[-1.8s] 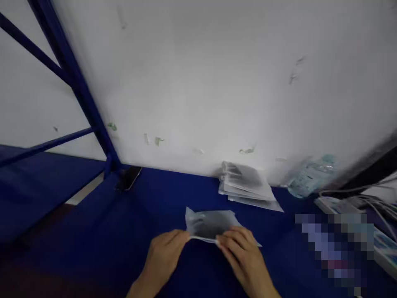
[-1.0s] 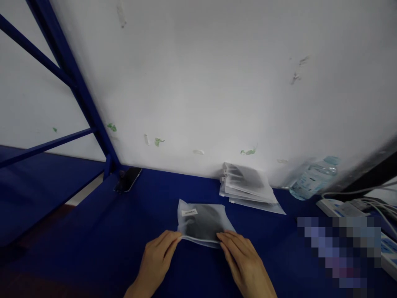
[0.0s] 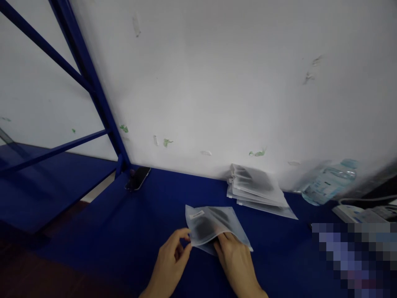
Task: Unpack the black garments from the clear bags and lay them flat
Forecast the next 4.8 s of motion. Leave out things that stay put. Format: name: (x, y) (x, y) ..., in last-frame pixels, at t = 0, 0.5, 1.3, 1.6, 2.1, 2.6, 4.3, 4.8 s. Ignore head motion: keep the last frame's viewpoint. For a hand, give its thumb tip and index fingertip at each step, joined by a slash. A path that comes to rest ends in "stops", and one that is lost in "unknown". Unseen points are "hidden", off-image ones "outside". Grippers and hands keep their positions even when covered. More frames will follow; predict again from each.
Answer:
clear zip bag: (215, 227) (205, 221) (170, 183) stops
black garment: (210, 229) (202, 253) (202, 259) (201, 253) (218, 242) (214, 245) hidden (208, 260)
left hand: (190, 241)/(192, 234) (183, 205)/(187, 209) (177, 218)/(179, 217) (184, 270)/(188, 260) (176, 244)/(177, 244) (178, 254)/(183, 235) unknown
right hand: (221, 236)/(214, 234) (218, 262)/(203, 245) (216, 269)/(204, 253) (193, 254)/(192, 242) (253, 252)/(252, 248) (235, 220)/(235, 217) unknown

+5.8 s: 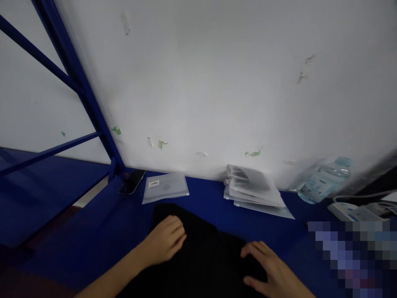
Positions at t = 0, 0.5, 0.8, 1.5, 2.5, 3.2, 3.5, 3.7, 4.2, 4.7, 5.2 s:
black garment: (202, 258) (205, 258) (208, 257) (203, 250) stops
clear zip bag: (253, 184) (253, 184) (253, 184) (253, 184) (253, 182) (250, 179) (251, 178) (253, 181) (228, 231) (230, 243) (219, 244)
black garment: hidden hidden hidden hidden hidden (248, 181) (249, 182) (250, 183) (226, 233) (223, 239) (219, 245)
left hand: (182, 230)/(185, 231) (193, 227)/(204, 220) (199, 217)/(203, 202) (156, 274)/(164, 242) (161, 242)/(167, 223) (162, 241)/(167, 222) (162, 244)/(168, 225) (161, 241)/(167, 223) (196, 227)/(199, 217) (196, 231)/(204, 232) (191, 231)/(196, 236)
right hand: (249, 271)/(242, 258) (244, 225)/(245, 229) (248, 219)/(246, 215) (237, 284)/(236, 247) (273, 203)/(272, 198) (264, 190)/(261, 188) (265, 179)/(261, 179) (264, 177)/(262, 177) (244, 224)/(241, 222) (205, 234)/(199, 228) (239, 236)/(234, 232)

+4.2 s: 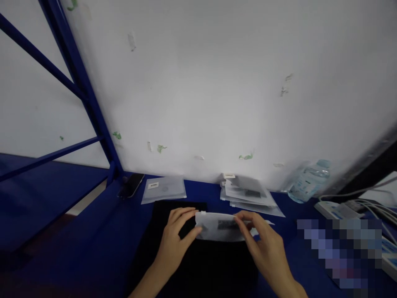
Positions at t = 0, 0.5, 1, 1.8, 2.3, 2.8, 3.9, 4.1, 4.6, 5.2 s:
clear zip bag: (225, 227) (227, 237) (217, 239) (225, 240) (224, 244) (218, 254) (161, 185) (158, 188) (163, 189) (163, 189)
black garment: (223, 228) (220, 234) (217, 240) (224, 243) (225, 244) (222, 263) (214, 253) (213, 253) (214, 254) (213, 249)
left hand: (196, 225)/(199, 216) (196, 228)/(203, 229) (191, 229)/(196, 233) (192, 233)/(197, 236) (196, 243)/(201, 245) (189, 249)/(195, 263) (150, 175)/(152, 176) (145, 179)/(145, 179) (174, 215)/(178, 207) (195, 255)/(195, 242)
right hand: (238, 220)/(236, 218) (204, 230)/(198, 225) (235, 230)/(230, 228) (256, 239)/(250, 228) (245, 247)/(241, 251) (236, 253)/(224, 250) (206, 272)/(204, 259) (206, 271)/(204, 260) (200, 276)/(203, 254) (232, 249)/(232, 238)

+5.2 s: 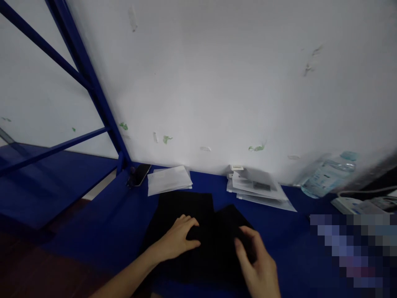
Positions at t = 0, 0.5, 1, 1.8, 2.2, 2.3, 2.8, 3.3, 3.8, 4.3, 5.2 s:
black garment: (218, 238) (228, 241) (230, 240) (201, 235) (198, 248) (198, 255) (196, 254) (190, 247) (194, 237) (205, 240) (203, 232)
left hand: (200, 242)/(200, 230) (204, 244)/(205, 232) (205, 244)/(206, 235) (165, 210)/(167, 207) (155, 226)/(157, 227) (150, 252)/(151, 255) (143, 252)/(154, 242) (153, 220)/(161, 218) (166, 191)/(168, 187) (188, 242)/(194, 219) (187, 242)/(193, 220)
right hand: (237, 240)/(238, 229) (256, 250)/(252, 228) (261, 239)/(256, 229) (241, 223)/(241, 214) (242, 243)/(237, 240) (247, 259)/(241, 255) (239, 250)/(234, 248) (213, 227)/(217, 233) (214, 194)/(215, 194) (243, 246)/(237, 242) (231, 218)/(228, 208)

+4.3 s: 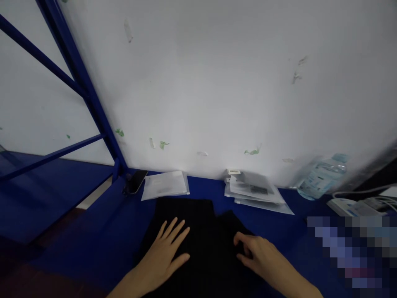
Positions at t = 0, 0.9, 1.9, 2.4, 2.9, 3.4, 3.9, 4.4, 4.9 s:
black garment: (203, 248) (209, 240) (210, 267) stops
clear zip bag: (255, 186) (255, 186) (252, 184) (252, 180) (250, 180) (220, 219) (223, 225) (232, 228) (222, 229)
black garment: hidden hidden (252, 181) (251, 180) (250, 178) (220, 220) (220, 228) (232, 230) (221, 231)
right hand: (243, 254)/(236, 249) (229, 224)/(227, 214) (271, 198)/(266, 188) (274, 189)/(270, 188) (269, 166)/(266, 167) (244, 209)/(242, 206) (262, 226)/(260, 222) (264, 226)/(262, 225) (261, 227)/(260, 224)

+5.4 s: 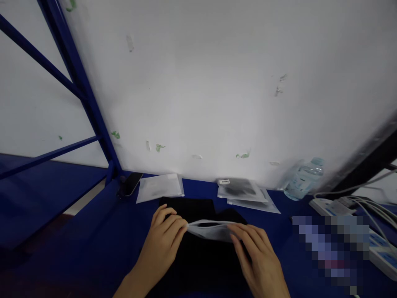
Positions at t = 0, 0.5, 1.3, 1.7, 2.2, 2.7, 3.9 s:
clear zip bag: (212, 230) (214, 237) (215, 243) (205, 222) (181, 203) (161, 187) (161, 187)
black garment: (212, 232) (213, 236) (215, 252) (203, 246) (204, 257) (197, 245) (210, 231)
left hand: (182, 225)/(190, 225) (186, 231)/(195, 232) (178, 226)/(185, 245) (184, 205)/(187, 206) unknown
right hand: (232, 240)/(225, 224) (228, 242)/(227, 249) (222, 250)/(213, 238) (215, 256)/(204, 245) (194, 277)/(196, 261) (194, 262)/(192, 255) (247, 226)/(248, 230)

